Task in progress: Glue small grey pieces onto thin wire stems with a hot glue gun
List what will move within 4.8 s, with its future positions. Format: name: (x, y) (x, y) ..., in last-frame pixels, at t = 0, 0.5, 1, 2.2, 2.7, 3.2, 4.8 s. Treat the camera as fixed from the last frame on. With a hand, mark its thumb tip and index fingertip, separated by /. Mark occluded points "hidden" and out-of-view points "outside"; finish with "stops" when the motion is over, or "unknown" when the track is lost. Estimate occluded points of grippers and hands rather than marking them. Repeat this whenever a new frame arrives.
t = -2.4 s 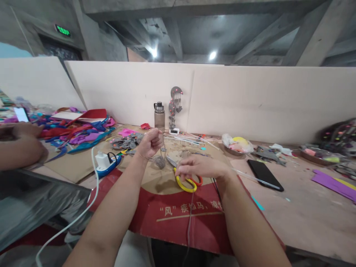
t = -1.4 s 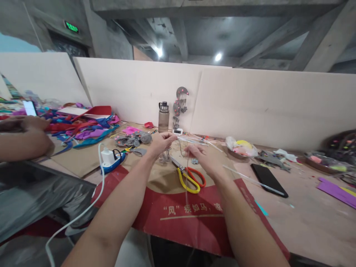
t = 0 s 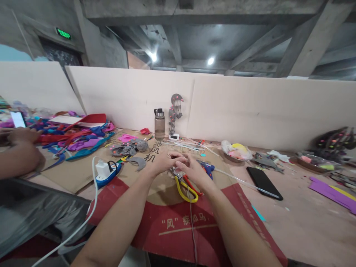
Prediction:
grey cord: (186, 182) (203, 157) (226, 175) (157, 163) (205, 169) (195, 160) (172, 168)
left hand: (185, 159)/(184, 164) (182, 161)/(181, 163) (140, 139)/(140, 143) (147, 120)/(150, 119) (139, 140)/(136, 141) (191, 154)/(188, 159) (168, 137)/(168, 139)
right hand: (177, 162)/(178, 158) (234, 139)/(227, 143) (252, 142)/(253, 137) (168, 173)/(155, 188) (209, 148)/(206, 147) (209, 146)/(207, 138) unknown

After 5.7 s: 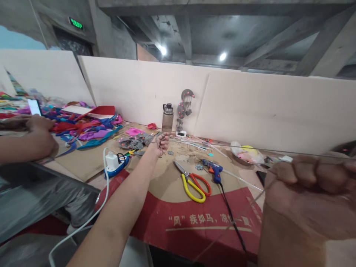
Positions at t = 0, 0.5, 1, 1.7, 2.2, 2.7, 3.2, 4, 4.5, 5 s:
grey cord: (206, 162) (180, 162) (181, 163) (217, 194) (179, 200) (185, 207) stops
left hand: (166, 136)/(167, 134) (182, 137)/(184, 136) (186, 150)/(190, 146) (157, 131)/(157, 131) (177, 133)/(180, 135) (185, 141)/(187, 147) (179, 142)/(176, 147) (174, 134)/(171, 139) (196, 153)/(190, 156) (188, 148)/(184, 153)
right hand: outside/(323, 174) (186, 154)/(189, 146) (200, 146)/(198, 151) (255, 144)/(253, 149) (188, 170)/(184, 161) (212, 144)/(208, 148) (257, 137)/(249, 143) (222, 151)/(223, 159) (190, 156)/(189, 153) unknown

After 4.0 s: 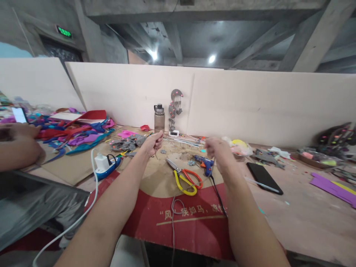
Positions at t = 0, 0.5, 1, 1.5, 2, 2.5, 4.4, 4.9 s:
left hand: (163, 132)/(161, 137) (184, 148)/(180, 152) (176, 143)/(174, 150) (186, 151)/(186, 155) (187, 155)/(185, 159) (171, 140)/(170, 142) (183, 152)/(182, 154) (181, 151)/(176, 156)
right hand: (206, 143)/(208, 150) (178, 151)/(178, 148) unknown

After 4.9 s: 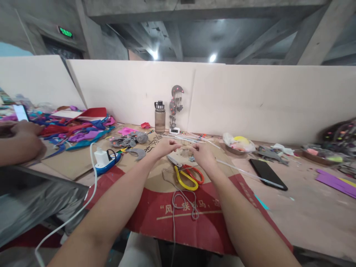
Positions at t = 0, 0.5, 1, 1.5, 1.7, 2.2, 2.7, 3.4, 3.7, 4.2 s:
small grey piece: (192, 159) (192, 159) (192, 159) (192, 159) (192, 159) (191, 158) (183, 145) (186, 148) stops
left hand: (182, 146)/(176, 151) (182, 147)/(177, 151) (185, 144)/(179, 150) (185, 151)/(181, 155) (191, 156)/(188, 157) (192, 160)/(190, 158) (187, 149)/(184, 150) (189, 152)/(186, 153) (191, 150)/(190, 150) (187, 147)/(185, 151)
right hand: (191, 148)/(190, 152) (185, 149)/(186, 147) (192, 144)/(192, 149) (200, 140)/(200, 143) (202, 139)/(201, 142) (201, 140)/(201, 143) (195, 141)/(196, 144) (191, 144)/(192, 146) stops

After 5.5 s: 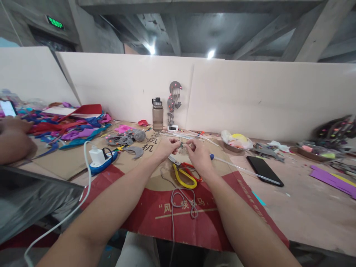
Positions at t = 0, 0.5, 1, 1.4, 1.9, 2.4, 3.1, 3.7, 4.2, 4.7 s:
small grey piece: (182, 148) (156, 129) (163, 129) (166, 130) (174, 142) (174, 138) stops
blue hot glue gun: (211, 156) (211, 156) (202, 155) (204, 149) (194, 138) (191, 139) (189, 140) (189, 140) (192, 139) (203, 141)
left hand: (182, 144)/(180, 146) (158, 126)/(156, 129) (164, 126)/(161, 130) (169, 129)/(167, 132) (175, 145)/(174, 146) (175, 139)/(173, 141) stops
right hand: (187, 146)/(186, 145) (175, 157)/(176, 164) (201, 158)/(208, 161) (201, 156)/(204, 157) (190, 148)/(192, 142) (188, 147)/(190, 140) (188, 149)/(189, 142) (187, 148)/(189, 142) (188, 148)/(190, 141) (198, 148)/(199, 149)

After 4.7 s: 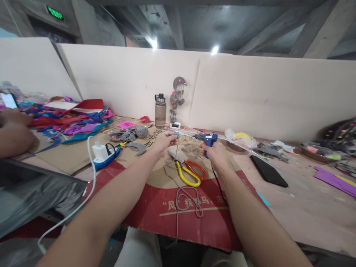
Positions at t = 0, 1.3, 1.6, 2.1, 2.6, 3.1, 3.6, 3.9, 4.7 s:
small grey piece: (177, 136) (189, 143) (190, 144) (190, 145) (190, 145) (190, 146) (188, 145) (188, 144) (191, 146)
blue hot glue gun: (208, 139) (215, 154) stops
left hand: (179, 136)/(177, 137) (189, 145)/(189, 144) (189, 146)/(190, 145) (191, 147)/(191, 147) (189, 146)/(188, 147) (191, 146)/(190, 147) (188, 146)/(187, 146) (187, 145)/(187, 147) (192, 144)/(188, 149)
right hand: (202, 146)/(203, 148) (193, 142)/(193, 144) stops

